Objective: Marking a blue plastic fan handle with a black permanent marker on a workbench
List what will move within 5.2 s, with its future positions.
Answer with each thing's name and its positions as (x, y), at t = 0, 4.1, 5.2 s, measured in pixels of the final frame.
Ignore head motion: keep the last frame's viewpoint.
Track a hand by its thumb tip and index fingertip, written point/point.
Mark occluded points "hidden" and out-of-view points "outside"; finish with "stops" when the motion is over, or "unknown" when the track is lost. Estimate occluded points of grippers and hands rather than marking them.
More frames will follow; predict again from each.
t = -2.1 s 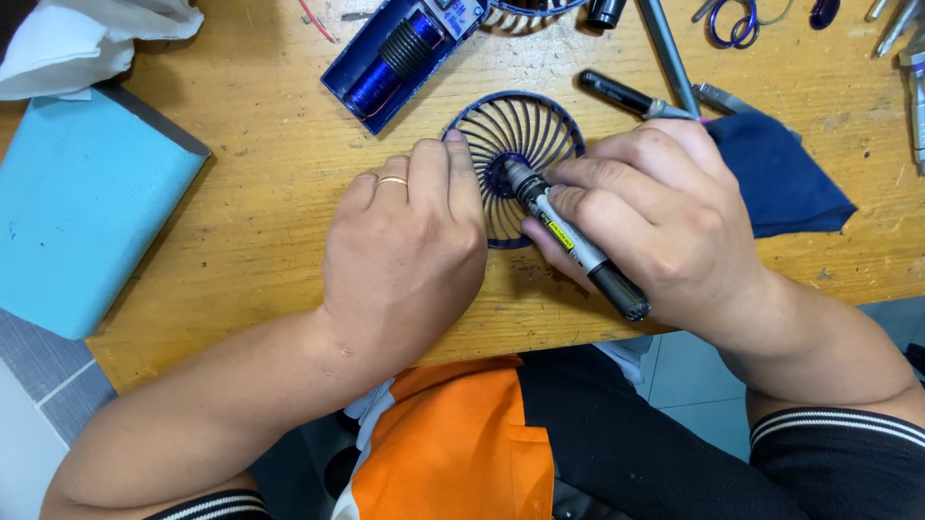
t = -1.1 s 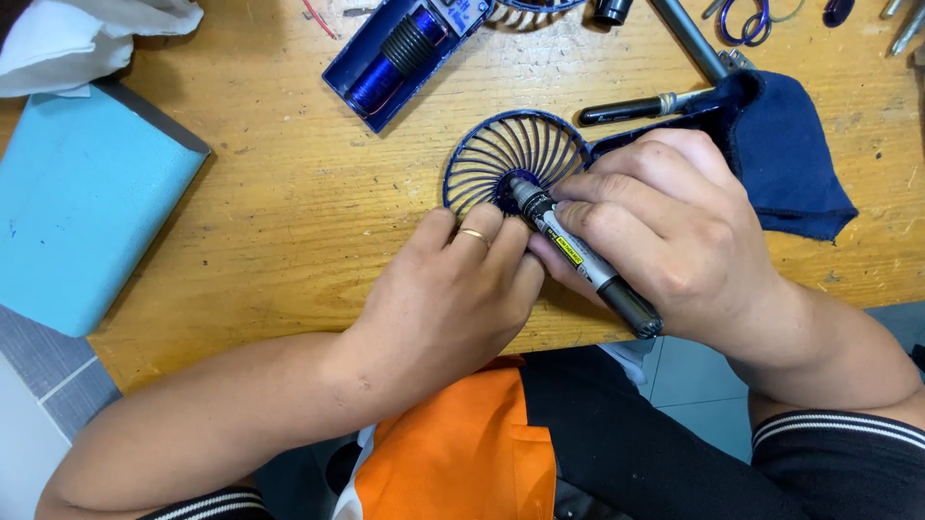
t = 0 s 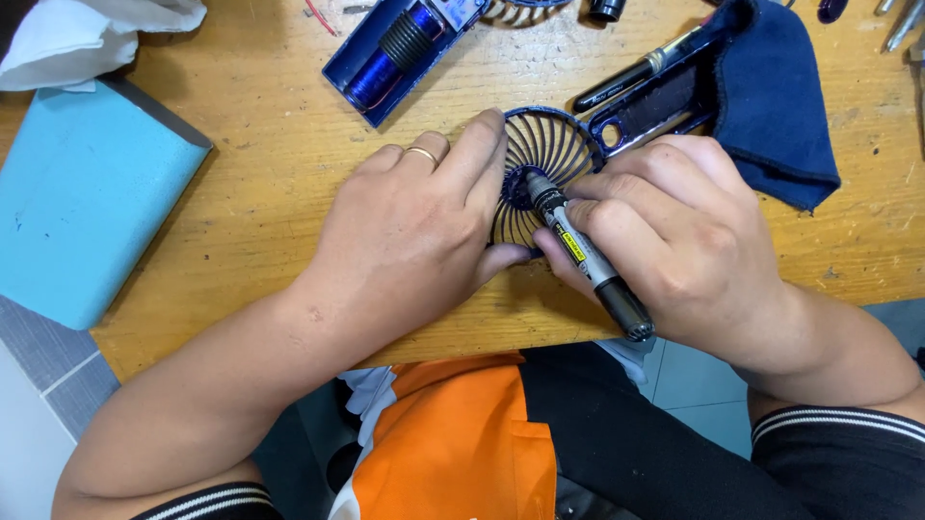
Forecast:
black and grey permanent marker: (587, 254) (499, 112) (784, 233)
blue fan grille with handle: (564, 166) (582, 232) (546, 194)
navy blue cloth: (773, 104) (799, 132) (799, 132)
makeup brush with pink bristles: (636, 74) (724, 43) (724, 43)
left hand: (531, 260)/(498, 140) (503, 210)/(511, 195) (461, 154)/(470, 126)

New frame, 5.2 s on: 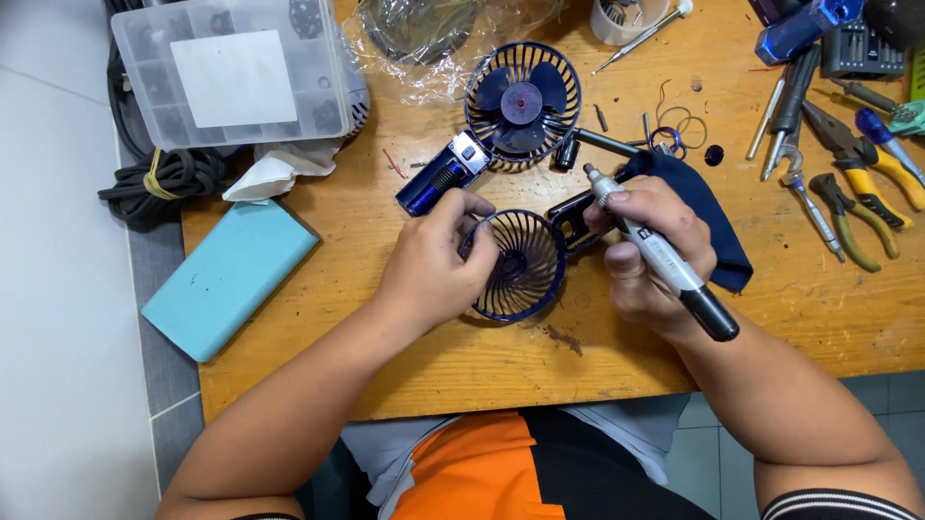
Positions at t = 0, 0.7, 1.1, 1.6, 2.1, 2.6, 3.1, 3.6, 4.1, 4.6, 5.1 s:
black and grey permanent marker: (662, 254) (705, 274) (623, 277) (591, 285) (581, 280) (576, 287) (668, 149) (719, 163) (773, 179) (729, 147) (646, 197)
blue fan grille with handle: (536, 257) (563, 228) (538, 193) (531, 194) (527, 193) (533, 196) (499, 191) (545, 288) (561, 287) (556, 278) (539, 278)
navy blue cloth: (699, 214) (655, 139) (618, 140) (618, 140) (618, 140) (618, 140) (607, 138) (671, 207) (733, 274) (758, 235) (758, 235)
small round dark blue cap: (714, 155) (714, 155) (714, 155) (714, 155) (714, 155) (714, 155) (714, 155) (714, 155) (714, 155) (646, 179) (552, 213)
left hand: (482, 236)/(488, 220) (490, 234)/(504, 193) (473, 212)/(479, 172) (478, 216)/(479, 172) (477, 213)/(478, 170) (479, 214)/(481, 172) (439, 206)/(444, 160) (501, 248)/(528, 231) (525, 256)/(529, 229) (520, 244)/(523, 217) (513, 252)/(521, 211)
right hand: (621, 244)/(611, 202) (648, 272)/(640, 228) (559, 266)/(577, 240) (542, 266)/(553, 248) (542, 260)/(545, 253) (546, 278)/(541, 262) (612, 148)/(676, 100) unknown

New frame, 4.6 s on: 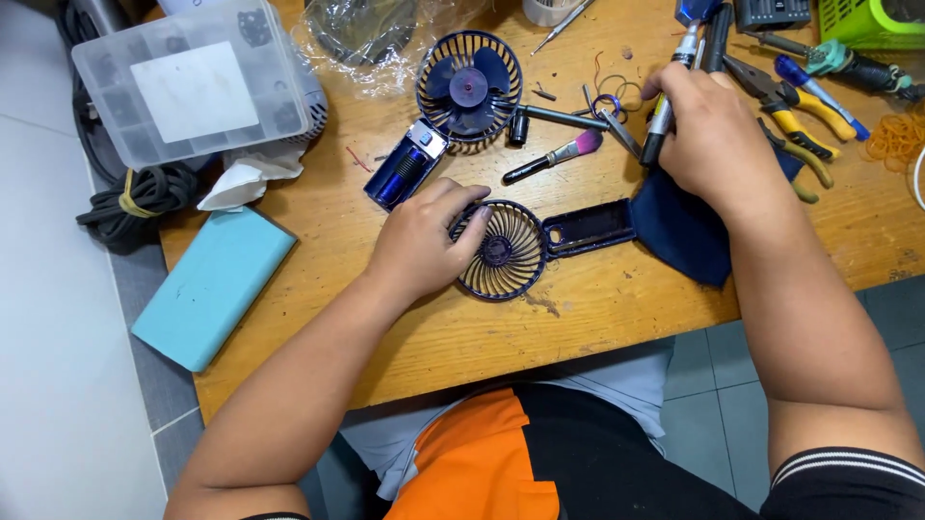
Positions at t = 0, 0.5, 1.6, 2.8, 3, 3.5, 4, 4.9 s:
black and grey permanent marker: (666, 104) (587, 146) (583, 223) (575, 231) (575, 234) (582, 232) (569, 242) (599, 217)
small round dark blue cap: (592, 140) (508, 176) (483, 198) (491, 211) (491, 212) (491, 218) (489, 217) (501, 226)
left hand: (488, 215)/(488, 192) (479, 218)/(482, 181) (480, 217)/(482, 180) (486, 226)/(491, 197) (485, 224)/(491, 196) (485, 229)/(492, 202) (483, 230)/(491, 202) (496, 236)/(501, 209)
right hand: (683, 129)/(650, 97) (527, 186)/(561, 157) (548, 230)/(551, 197) (538, 234)/(537, 208) (536, 232)/(536, 208) (538, 231)/(539, 207) (528, 240)/(534, 222) (547, 210)/(544, 202)

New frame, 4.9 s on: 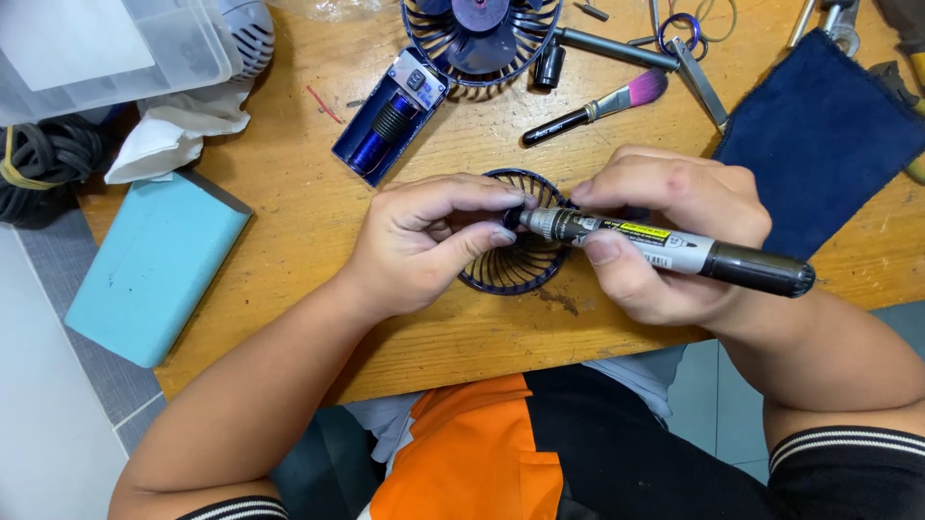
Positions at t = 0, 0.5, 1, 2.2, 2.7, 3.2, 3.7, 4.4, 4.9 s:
black and grey permanent marker: (665, 248) (670, 215) (662, 221) (675, 243) (617, 269) (626, 274) (616, 276) (611, 275) (620, 266)
small round dark blue cap: (515, 218) (512, 218) (503, 204) (483, 196) (488, 203) stops
left hand: (508, 235)/(517, 200) (507, 235)/(515, 200) (498, 227)/(507, 188) (462, 201)/(505, 183) (469, 206)/(507, 191) (476, 210)/(510, 188) (477, 213)/(511, 186) (475, 208)/(507, 189) (473, 203)/(506, 190)
right hand: (587, 229)/(582, 210) (563, 265)/(589, 195) (555, 230)/(590, 192) (620, 250)/(615, 202) (544, 261)/(550, 234) (551, 263)/(558, 236) (540, 267)/(560, 229) (536, 266)/(551, 230) (549, 257)/(562, 223)

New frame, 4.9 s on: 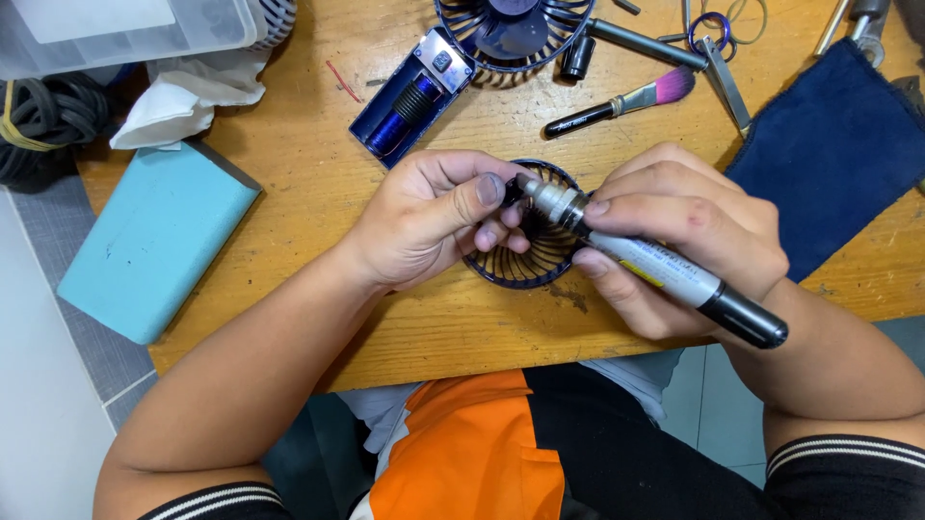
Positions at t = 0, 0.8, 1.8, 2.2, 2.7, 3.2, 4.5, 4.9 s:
black and grey permanent marker: (652, 261) (623, 235) (705, 256) (670, 266) (682, 276) (675, 286) (673, 294) (684, 295)
small round dark blue cap: (513, 191) (533, 215) (527, 186) (526, 191) (528, 201) (531, 205) (533, 210) (530, 221)
left hand: (496, 191)/(529, 180) (518, 202)/(551, 221) (508, 207)/(549, 182) (510, 212)/(545, 184) (514, 219)/(545, 190) (514, 221)/(544, 197) (515, 224)/(547, 201) (515, 231)/(547, 220)
right hand: (577, 249)/(595, 215) (537, 233)/(589, 205) (649, 257)/(654, 183) (603, 260)/(610, 195) (613, 268)/(611, 205) (609, 283)/(601, 218) (607, 290)/(595, 228) (618, 300)/(598, 234)

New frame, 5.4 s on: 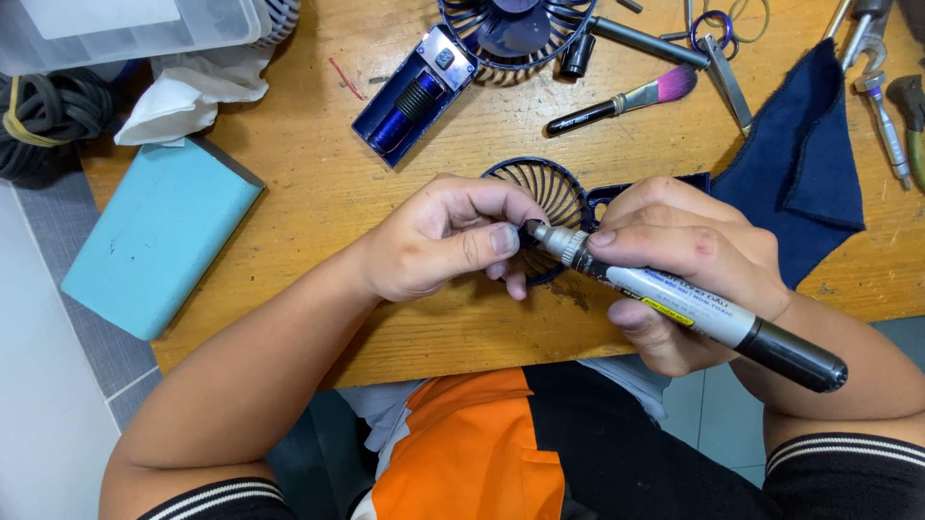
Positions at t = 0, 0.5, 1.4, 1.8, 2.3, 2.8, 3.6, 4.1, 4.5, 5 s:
black and grey permanent marker: (687, 305) (712, 242) (672, 233) (691, 272) (689, 276) (682, 289) (640, 217) (625, 216) (635, 220) (680, 260)
small round dark blue cap: (530, 231) (529, 230) (538, 218) (531, 201) (532, 205) (534, 209) (531, 231) (549, 229) (549, 226) (527, 189)
left hand: (514, 239)/(543, 242) (511, 236)/(543, 244) (527, 231)/(569, 225) (518, 213)/(550, 216) (521, 216)/(558, 219) (522, 221)/(548, 233) (516, 233)/(546, 264) (533, 234)/(565, 250) (523, 235)/(563, 218) (507, 201)/(550, 180)
right hand: (620, 307)/(598, 243) (647, 251)/(671, 214) (603, 252)/(627, 195) (622, 282)/(607, 201) (618, 287)/(601, 207) (613, 301)/(591, 224) (572, 260)/(611, 215) (543, 258)/(593, 212) (549, 266)/(601, 221) (620, 267)/(621, 189)

